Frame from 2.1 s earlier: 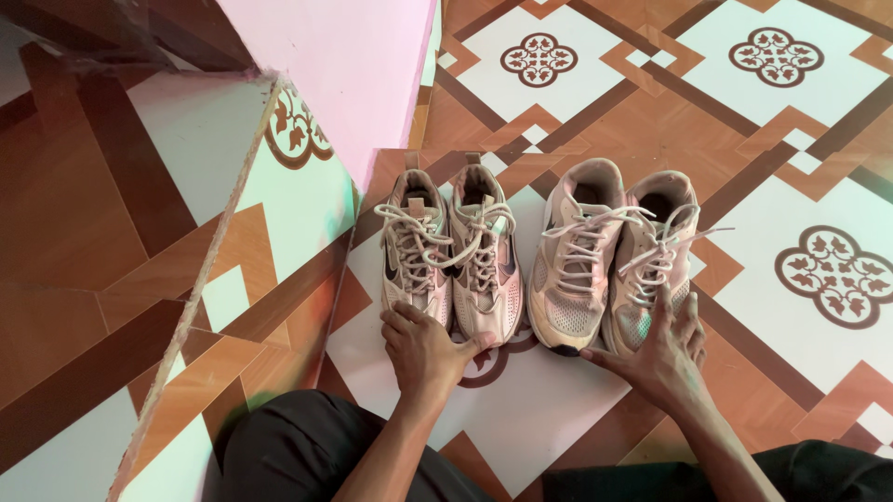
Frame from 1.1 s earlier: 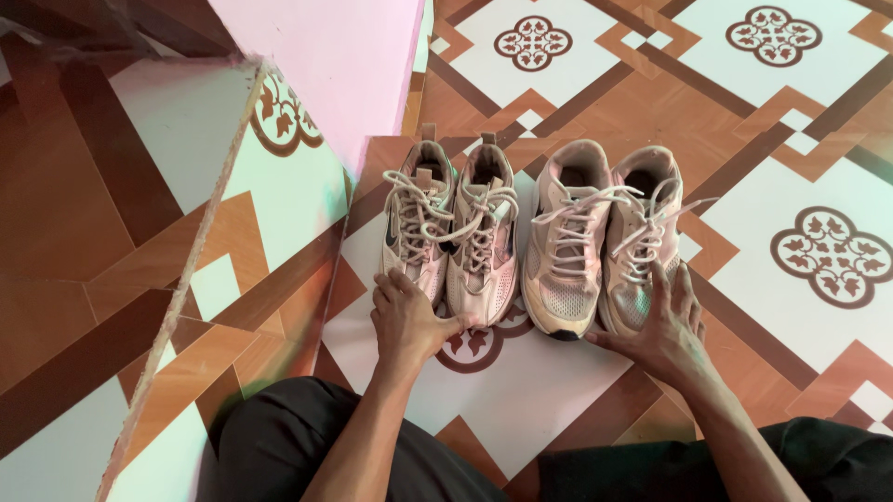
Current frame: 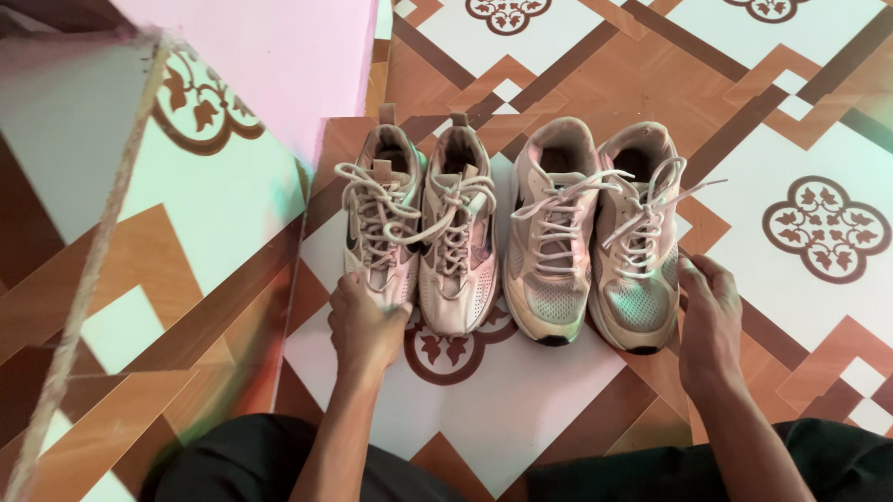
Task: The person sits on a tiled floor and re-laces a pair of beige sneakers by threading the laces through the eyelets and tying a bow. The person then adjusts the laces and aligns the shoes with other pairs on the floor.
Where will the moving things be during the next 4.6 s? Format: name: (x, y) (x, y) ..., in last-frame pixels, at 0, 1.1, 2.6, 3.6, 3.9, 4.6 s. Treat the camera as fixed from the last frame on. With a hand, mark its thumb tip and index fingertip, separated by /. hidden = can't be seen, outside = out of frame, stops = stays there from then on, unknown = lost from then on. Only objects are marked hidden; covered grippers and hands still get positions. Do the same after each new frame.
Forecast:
beige sneaker with pull tabs and thick laces: (384, 223) (381, 210) stops
beige mesh sneaker with white laces: (638, 234) (635, 238) hidden (618, 253) (654, 256) (679, 240)
left hand: (406, 308)/(355, 275) (384, 300)/(352, 261) (405, 282)/(351, 263) (411, 275)/(353, 261) (414, 273)/(355, 261) (419, 270)/(347, 251)
right hand: (689, 265)/(690, 257) (619, 260)/(629, 240) (403, 310)/(382, 264) (530, 263)/(557, 235) (610, 261)/(635, 252) (691, 273)/(701, 278)

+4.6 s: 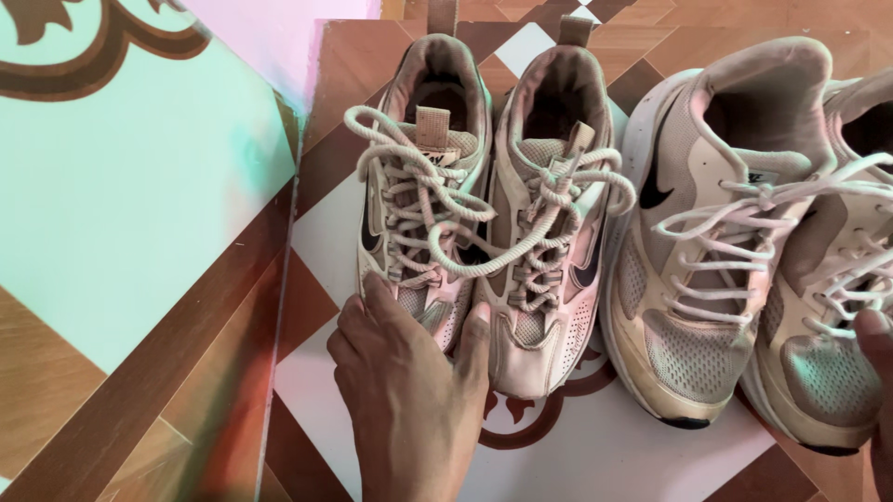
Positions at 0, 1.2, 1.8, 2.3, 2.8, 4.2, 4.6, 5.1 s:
beige sneaker with pull tabs and thick laces: (421, 195) (427, 190) (426, 188) (425, 192) (422, 193) (416, 201) (427, 212) (418, 200)
beige mesh sneaker with white laces: (834, 272) (847, 259) (856, 253) (862, 246) (857, 252) (865, 264) (867, 271) (886, 265)
left hand: (482, 314)/(364, 271) (487, 315)/(371, 271) (488, 315)/(368, 268) (487, 315)/(369, 276) (484, 320)/(369, 278) (486, 324)/(362, 290) (499, 330)/(376, 281) (498, 321)/(363, 283)
right hand: (860, 328)/(851, 326) (838, 317)/outside (854, 309)/outside (869, 317)/outside outside outside outside outside

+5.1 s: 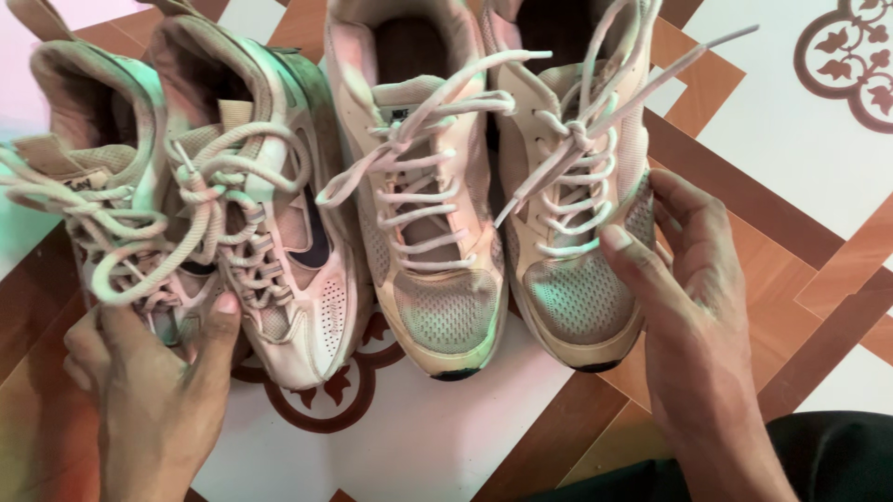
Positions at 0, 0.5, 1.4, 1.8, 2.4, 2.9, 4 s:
beige sneaker with pull tabs and thick laces: (119, 209) (120, 196) (157, 176) (149, 178) (137, 185) (143, 190) (134, 194)
beige mesh sneaker with white laces: (575, 170) (574, 167) (578, 148) (585, 142) (592, 139) (594, 142) (577, 138)
left hand: (238, 310)/(115, 299) (241, 306)/(116, 285) (238, 273)/(138, 225) (243, 271)/(124, 233) (246, 289)/(127, 272) (254, 297)/(140, 287) (216, 304)/(143, 275)
right hand: (618, 232)/(646, 175) (623, 232)/(650, 173) (634, 215)/(657, 169) (641, 209)/(661, 159) (645, 200)/(663, 146) (643, 203)/(664, 153) (629, 192)/(642, 141)

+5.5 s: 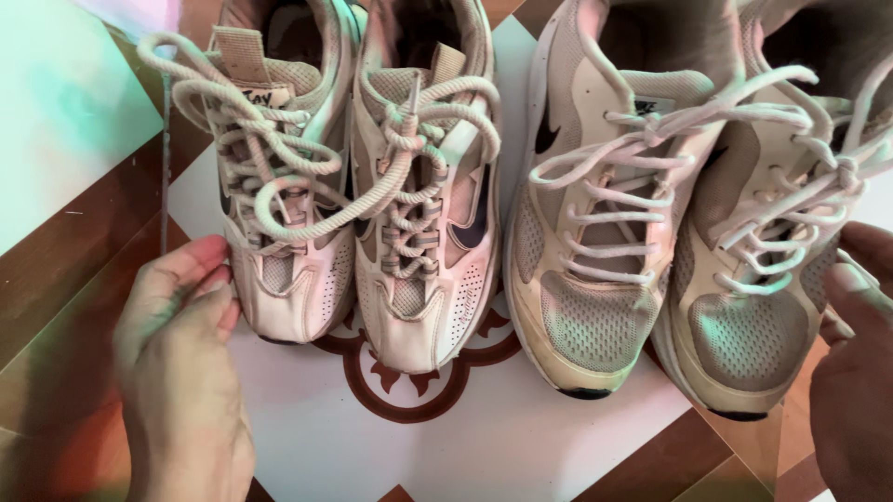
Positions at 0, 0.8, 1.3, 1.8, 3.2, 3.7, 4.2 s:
left hand: (216, 283)/(220, 242) (225, 278)/(241, 244) (215, 294)/(230, 275) (202, 302)/(217, 285) (376, 269)/(359, 206) (372, 277)/(349, 216) (387, 286)/(366, 230)

